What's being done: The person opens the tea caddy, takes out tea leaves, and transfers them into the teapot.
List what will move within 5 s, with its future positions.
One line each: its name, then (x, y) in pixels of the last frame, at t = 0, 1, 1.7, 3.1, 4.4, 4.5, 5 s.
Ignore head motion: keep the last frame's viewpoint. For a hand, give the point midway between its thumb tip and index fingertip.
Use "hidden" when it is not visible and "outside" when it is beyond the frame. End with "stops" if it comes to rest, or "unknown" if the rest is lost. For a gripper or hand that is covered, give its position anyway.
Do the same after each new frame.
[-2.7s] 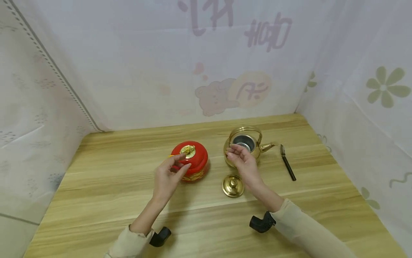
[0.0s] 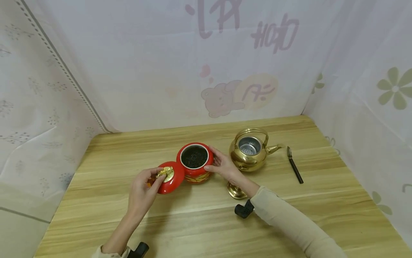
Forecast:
red caddy lid with yellow tassel: (167, 177) (163, 199) stops
left hand: (158, 175) (154, 199) (155, 202) (154, 189) (175, 162) (177, 162) (180, 161)
right hand: (201, 157) (201, 157) (201, 157) (206, 158) (294, 168) (295, 171) (296, 177)

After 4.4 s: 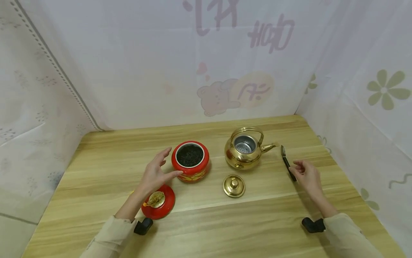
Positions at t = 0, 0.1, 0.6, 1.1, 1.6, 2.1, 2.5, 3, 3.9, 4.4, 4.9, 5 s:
black-handled tea scoop: (288, 164) (288, 164) (288, 164) (289, 163) (296, 159) (311, 148) (303, 139) (252, 145) (205, 154) (202, 156) stops
right hand: (288, 167) (289, 169) (290, 176) (293, 174) (302, 163) (318, 151) (313, 143) (261, 146) (205, 151) (199, 153) stops

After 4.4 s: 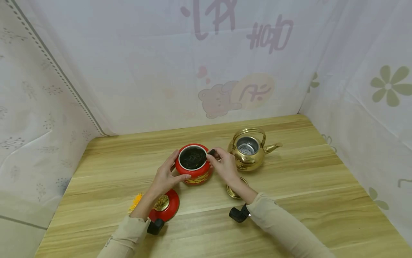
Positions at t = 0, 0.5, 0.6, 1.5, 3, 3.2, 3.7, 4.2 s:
black-handled tea scoop: (204, 158) (204, 158) (203, 159) (200, 159) (213, 152) (218, 150) (232, 147) (258, 145)
right hand: (202, 156) (201, 156) (200, 157) (194, 158) (218, 150) (223, 149) (243, 146) (269, 146)

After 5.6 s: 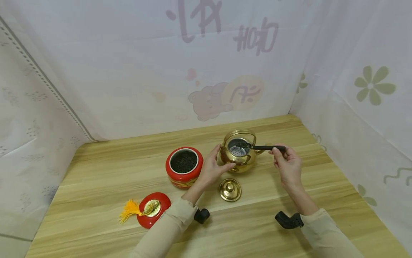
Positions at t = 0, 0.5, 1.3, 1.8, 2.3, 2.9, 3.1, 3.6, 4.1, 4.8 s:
black-handled tea scoop: (261, 148) (258, 147) (251, 147) (254, 147) (251, 146) (205, 155) (197, 159) (193, 162) (191, 161) (195, 159)
left hand: (222, 154) (224, 152) (224, 152) (224, 153) (218, 159) (167, 165) stops
right hand: (269, 148) (265, 147) (255, 144) (258, 144) (259, 145) (209, 153) (197, 156) (186, 161) (184, 161) (197, 158)

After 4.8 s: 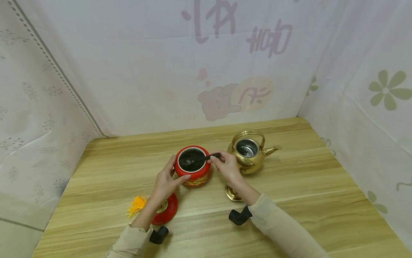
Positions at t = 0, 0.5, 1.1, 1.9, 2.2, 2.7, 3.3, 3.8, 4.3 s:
black-handled tea scoop: (203, 158) (207, 157) (224, 149) (271, 147) (272, 147) (269, 147) (265, 146) (264, 147) (303, 148)
left hand: (177, 165) (177, 165) (183, 159) (224, 152) (230, 152) stops
right hand: (205, 157) (213, 155) (233, 149) (280, 149) (281, 149) (277, 147) (270, 144) (269, 143) (312, 150)

